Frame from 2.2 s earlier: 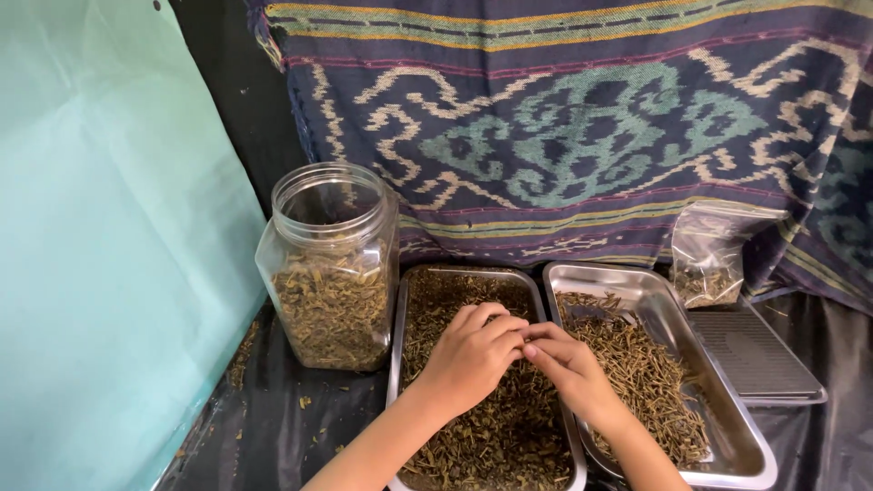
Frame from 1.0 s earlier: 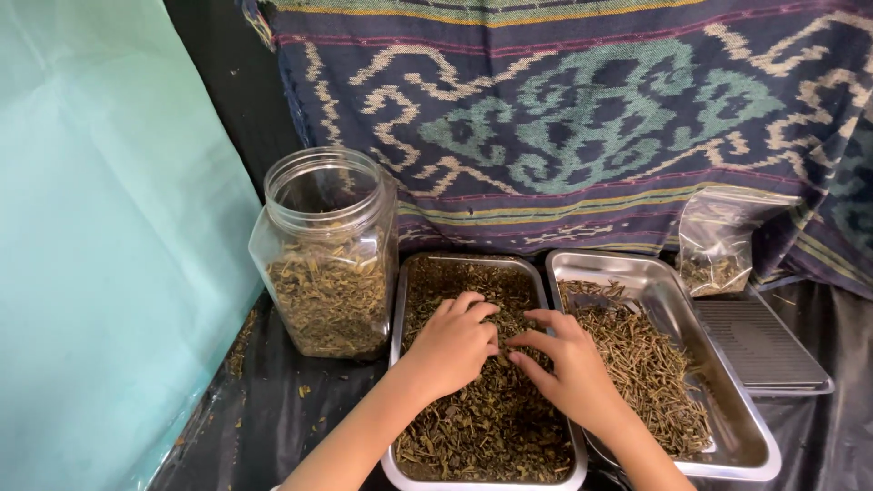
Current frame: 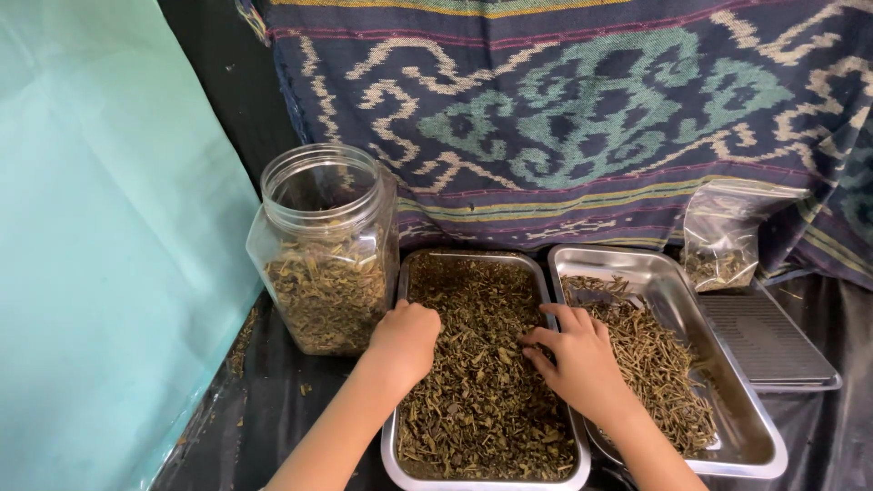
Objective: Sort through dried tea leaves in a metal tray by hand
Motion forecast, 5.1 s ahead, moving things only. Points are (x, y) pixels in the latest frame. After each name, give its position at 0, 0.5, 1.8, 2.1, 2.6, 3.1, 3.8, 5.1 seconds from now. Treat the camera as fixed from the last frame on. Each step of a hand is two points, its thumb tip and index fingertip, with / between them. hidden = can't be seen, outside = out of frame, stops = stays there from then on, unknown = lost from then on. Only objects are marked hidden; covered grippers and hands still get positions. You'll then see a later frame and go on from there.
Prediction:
left hand: (403, 346)/(422, 349) (417, 350)/(426, 350) (498, 355)/(495, 349) (484, 350)/(486, 346) (425, 361)/(422, 349) (455, 355)/(445, 355) (464, 338)/(472, 325) (487, 368)/(478, 363)
right hand: (528, 353)/(525, 339) (531, 346)/(528, 342) (512, 363)/(511, 357) (528, 354)/(533, 352) (535, 341)/(531, 323) (515, 355)/(511, 327) (538, 341)/(546, 336) (510, 370)/(512, 353)

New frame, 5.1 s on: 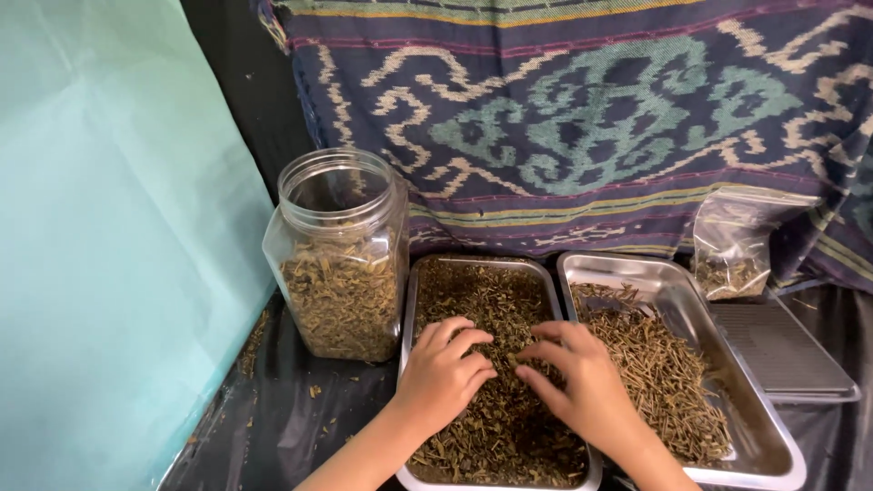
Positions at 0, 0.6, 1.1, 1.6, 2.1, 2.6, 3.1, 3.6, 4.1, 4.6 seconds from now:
left hand: (497, 370)/(487, 365) (501, 372)/(484, 369) (469, 376)/(470, 363) (487, 358)/(483, 355) (499, 370)/(496, 362) (499, 368)/(500, 370) (502, 371)/(501, 365) (494, 357)/(496, 358) (499, 369)/(504, 373) (470, 337)/(473, 324)
right hand: (519, 373)/(521, 356) (505, 378)/(508, 374) (598, 351)/(616, 338) (515, 369)/(521, 348) (511, 371)/(508, 362) (511, 373)/(504, 366) (513, 367)/(507, 361) (498, 379)/(504, 365) (511, 373)/(507, 373) (570, 340)/(573, 335)

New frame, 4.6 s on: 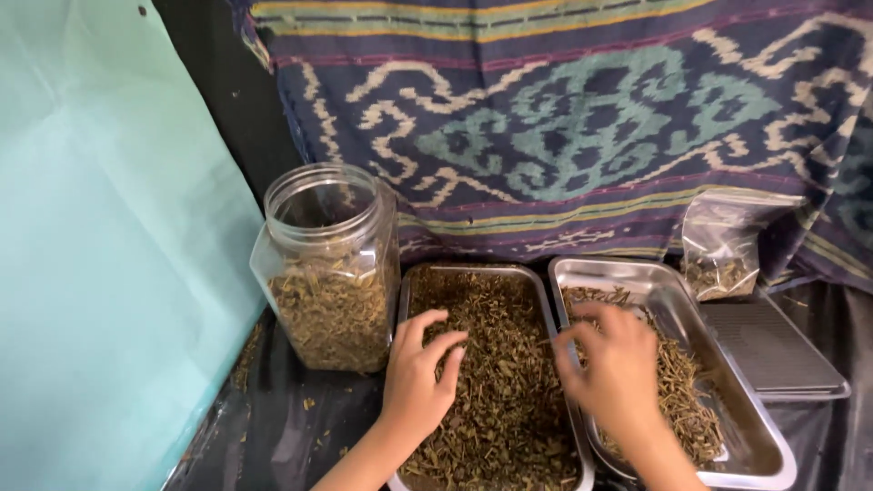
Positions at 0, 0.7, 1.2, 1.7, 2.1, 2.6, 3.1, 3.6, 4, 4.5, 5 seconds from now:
left hand: (460, 348)/(463, 334) (464, 363)/(464, 360) (489, 376)/(492, 374) (490, 377)/(495, 376) (472, 358)/(470, 348) (462, 373)/(460, 374) (468, 370)/(466, 371) (486, 372)/(482, 339) (482, 369)/(477, 359) (478, 370)/(474, 362) (497, 385)/(497, 364)
right hand: (562, 347)/(565, 343) (539, 362)/(540, 347) (497, 382)/(494, 368) (496, 384)/(492, 378) (559, 343)/(563, 340) (496, 407)/(490, 378) (509, 366)/(516, 362) (515, 359)/(518, 354) (512, 367)/(505, 357) (501, 372)/(500, 368) (496, 372)/(494, 367)

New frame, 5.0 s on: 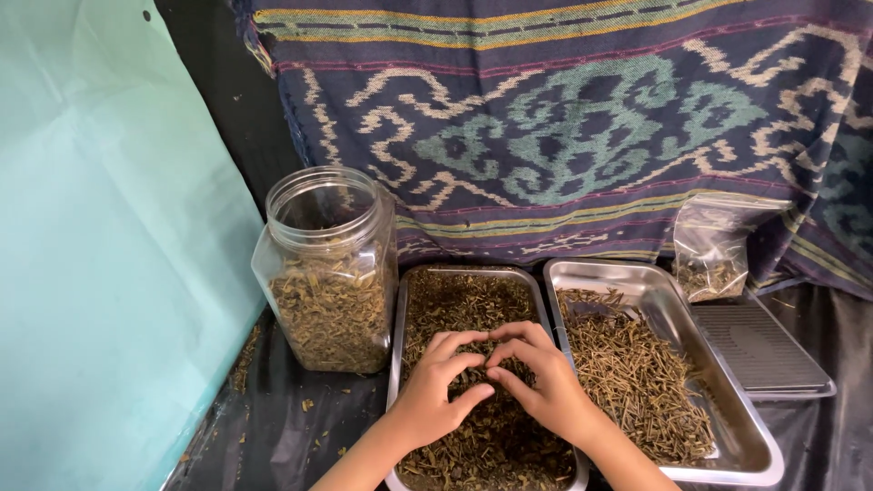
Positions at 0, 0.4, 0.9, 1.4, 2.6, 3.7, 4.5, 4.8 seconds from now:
small dried tea leaf: (486, 367) (489, 364) (466, 320) (324, 212) hidden hidden hidden hidden
left hand: (493, 384)/(492, 364) (487, 376)/(488, 366) (459, 318)/(463, 309) (311, 202)/(304, 193) (473, 368)/(468, 365) (476, 369)/(467, 367) (474, 379)/(466, 373) (477, 375)/(472, 370)
right hand: (491, 371)/(490, 367) (495, 368)/(494, 367) (500, 370)/(507, 359) (497, 370)/(505, 360) (500, 366)/(504, 361) (505, 380)/(496, 350) (497, 376)/(496, 368) (487, 389)/(488, 379)

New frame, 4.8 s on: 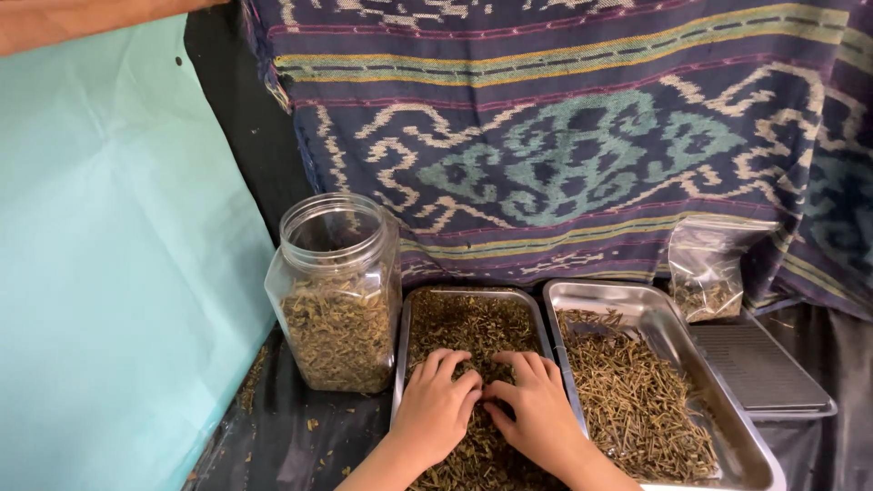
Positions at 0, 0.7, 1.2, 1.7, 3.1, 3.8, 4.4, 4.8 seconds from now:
right hand: (488, 407)/(489, 397) (481, 403)/(483, 391) (483, 400)/(489, 395) (491, 393)/(488, 384) (500, 381)/(500, 375) (533, 389)/(532, 375) (496, 405)/(495, 395) (499, 402)/(493, 399)

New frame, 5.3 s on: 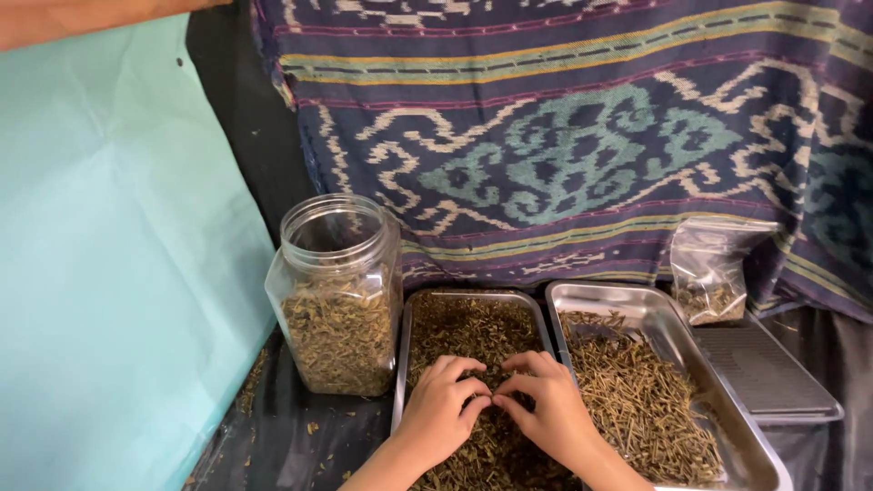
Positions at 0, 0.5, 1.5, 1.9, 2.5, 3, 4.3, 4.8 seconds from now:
left hand: (489, 400)/(487, 397) (486, 395)/(484, 393) (489, 395)/(484, 389) (431, 315)/(434, 317) (373, 262)/(344, 237) (487, 405)/(467, 383) (472, 384)/(471, 372) (492, 483)/(484, 373)
right hand: (498, 400)/(499, 398) (494, 395)/(490, 392) (496, 390)/(496, 389) (492, 389)/(495, 378) (492, 399)/(494, 385) (504, 399)/(510, 391) (515, 439)/(485, 390) (507, 479)/(482, 377)

